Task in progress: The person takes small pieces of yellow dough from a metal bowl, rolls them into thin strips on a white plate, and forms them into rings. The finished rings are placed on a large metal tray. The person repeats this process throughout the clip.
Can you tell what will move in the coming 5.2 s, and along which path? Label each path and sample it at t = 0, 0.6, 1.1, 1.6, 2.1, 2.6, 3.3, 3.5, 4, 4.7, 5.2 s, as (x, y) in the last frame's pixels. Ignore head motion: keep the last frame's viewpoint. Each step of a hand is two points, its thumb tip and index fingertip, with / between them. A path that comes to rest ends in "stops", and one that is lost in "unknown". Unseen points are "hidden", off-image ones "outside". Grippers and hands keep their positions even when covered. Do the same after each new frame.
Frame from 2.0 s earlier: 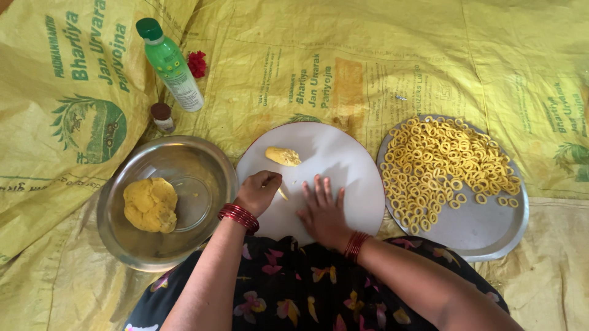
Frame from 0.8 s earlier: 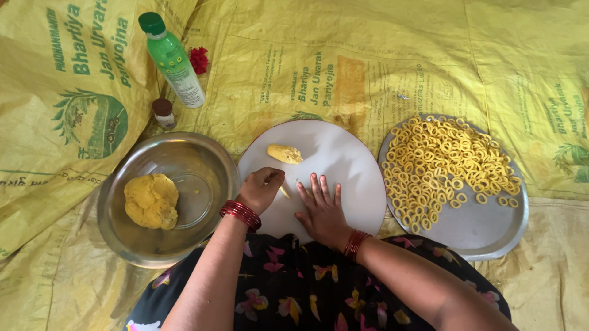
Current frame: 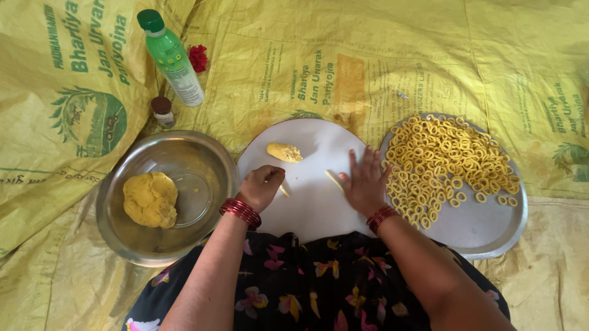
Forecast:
yellow dough strip: (335, 181) (326, 182) (346, 188) (346, 188) (346, 188) (337, 179) (352, 185) (354, 184) (344, 190) (331, 198) (339, 209)
left hand: (281, 173)/(280, 173) (282, 173)/(281, 174) (286, 171)/(286, 171) (288, 169)/(289, 167) (288, 168)/(290, 167) (289, 169)/(290, 168) (288, 169)/(289, 168) (289, 170)/(289, 169) (288, 169)/(288, 167) (306, 192)/(300, 191) (317, 201)/(326, 195)
right hand: (342, 173)/(354, 150) (331, 183)/(343, 159) (350, 152)/(367, 137) (298, 192)/(306, 168) (349, 151)/(363, 134) (339, 170)/(349, 148) (359, 162)/(373, 144) (360, 163)/(372, 146) (303, 209)/(306, 182) (407, 168)/(378, 170) (409, 161)/(390, 161)

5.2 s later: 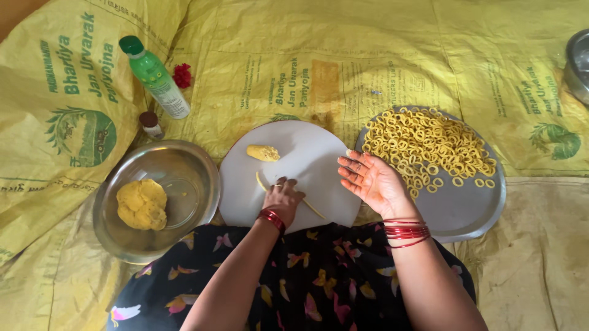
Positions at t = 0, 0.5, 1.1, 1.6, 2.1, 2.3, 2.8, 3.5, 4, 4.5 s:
yellow dough strip: (311, 207) (313, 204) (313, 204) (313, 191) (317, 188) (323, 188) (316, 190) (320, 188) (316, 188) (322, 175)
left hand: (293, 201)/(302, 195) (304, 201)/(304, 198) (313, 193)/(313, 195) (307, 182)/(308, 182) (306, 181)/(308, 181) (312, 189)/(314, 190) (308, 184)/(312, 188) (309, 183)/(312, 185) (309, 182)/(311, 187) (299, 178)/(305, 184)
right hand: (367, 154)/(351, 156) (331, 180)/(328, 175) (320, 196)/(315, 189) (336, 183)/(331, 173) (328, 187)/(325, 185) (329, 185)/(324, 178) (325, 191)/(310, 171) (330, 183)/(328, 174) (323, 187)/(324, 175) (329, 178)/(331, 163)

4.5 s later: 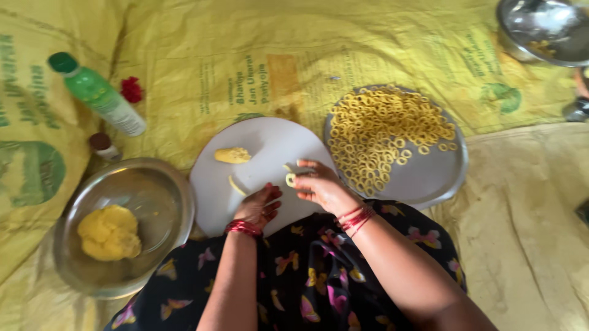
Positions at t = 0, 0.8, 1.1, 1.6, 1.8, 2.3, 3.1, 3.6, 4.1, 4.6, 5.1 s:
yellow dough strip: (291, 179) (414, 154) (404, 145) hidden hidden hidden hidden hidden hidden hidden hidden
short yellow dough strip: (288, 168) (288, 168) (288, 168) (288, 168) (288, 168) (283, 180) (286, 178) (284, 181) (287, 180) (286, 182) (321, 164)
left hand: (269, 184)/(276, 189) (272, 190)/(276, 191) (271, 192)/(274, 195) (270, 189)/(272, 192) (270, 190)/(273, 194) (269, 191)/(273, 195) (279, 183)/(283, 175) (287, 187)/(290, 183) (284, 184)/(288, 181) stops
right hand: (298, 180)/(298, 164) (413, 153)/(417, 148) (408, 141)/(411, 135) (412, 140)/(413, 136) (356, 149)/(354, 145) (281, 176)/(284, 173) (302, 176)/(301, 175) (295, 180)/(286, 174) (301, 179)/(296, 164) (299, 178)/(293, 169) (323, 167)/(322, 155)

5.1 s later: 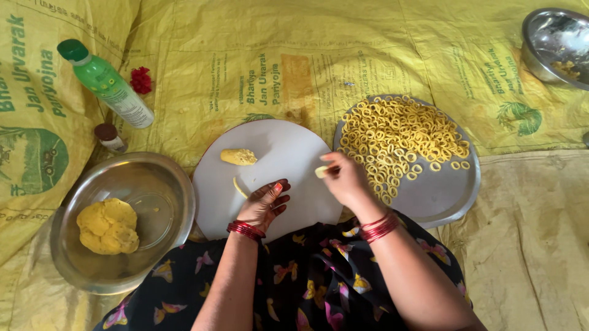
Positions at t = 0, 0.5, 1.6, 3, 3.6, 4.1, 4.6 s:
short yellow dough strip: (322, 172) (380, 151) hidden hidden hidden hidden hidden
curved yellow dough strip: (238, 188) (238, 188) (282, 208) (293, 177) (297, 175) (300, 173) (293, 178)
left hand: (278, 187)/(284, 183) (211, 181)/(215, 176) (149, 176)/(161, 172) (167, 177)/(174, 175) (170, 178)/(178, 175) stops
right hand: (323, 173)/(323, 160) (372, 150)/(371, 144) (290, 214)/(296, 213) (273, 140)/(293, 122) (265, 233)/(270, 199) (286, 139)/(297, 117) (269, 219)/(270, 189)

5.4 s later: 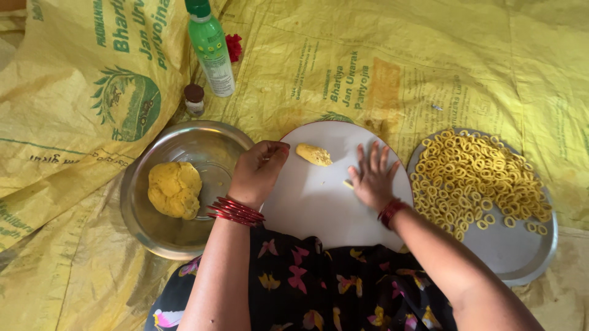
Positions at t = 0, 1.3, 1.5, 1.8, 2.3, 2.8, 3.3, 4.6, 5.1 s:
curved yellow dough strip: (349, 185) (354, 191) (347, 184) (348, 190) (339, 198) (338, 195) (339, 199) (339, 202) (340, 204)
left hand: (284, 152)/(286, 150) (338, 196)/(344, 186) (334, 199)/(341, 179) (331, 182)/(338, 178) (332, 183)/(331, 182) (334, 189)/(330, 182) (335, 194)/(325, 181) (333, 195)/(330, 177) (334, 191)/(335, 186)
right hand: (349, 167)/(360, 145) (377, 186)/(375, 183) (372, 189)/(369, 187) (363, 194)/(360, 190) (354, 198)/(353, 195) (348, 199)/(349, 186) (346, 203)/(350, 187) (362, 192)/(356, 190) (351, 202)/(349, 202)

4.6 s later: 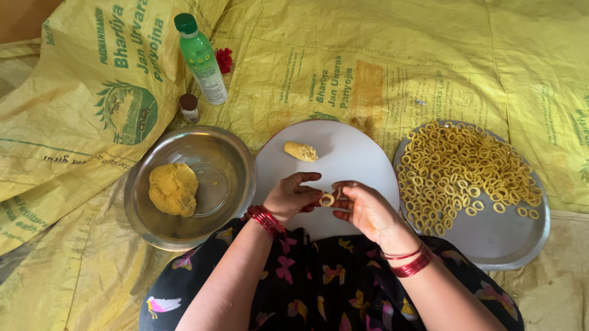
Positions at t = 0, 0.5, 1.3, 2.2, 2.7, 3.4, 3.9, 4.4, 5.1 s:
curved yellow dough strip: (327, 200) (327, 201) (327, 204) (325, 202) (323, 199) (490, 155) (469, 209) (469, 211) hidden
left hand: (319, 193)/(318, 177) (319, 189)/(323, 185) (324, 192)/(323, 192) (324, 190)/(323, 195) (322, 185)/(322, 192) (306, 176)/(310, 181) (299, 172)/(304, 175) (295, 168)/(301, 170) (267, 151)/(270, 146)
right hand: (347, 188)/(342, 187) (336, 199)/(335, 199) (337, 205)/(334, 201) (334, 205)/(332, 199) (335, 200)/(332, 195) (497, 159)/(505, 152) (463, 207)/(468, 214) (470, 205)/(473, 208) (428, 181)/(430, 174)

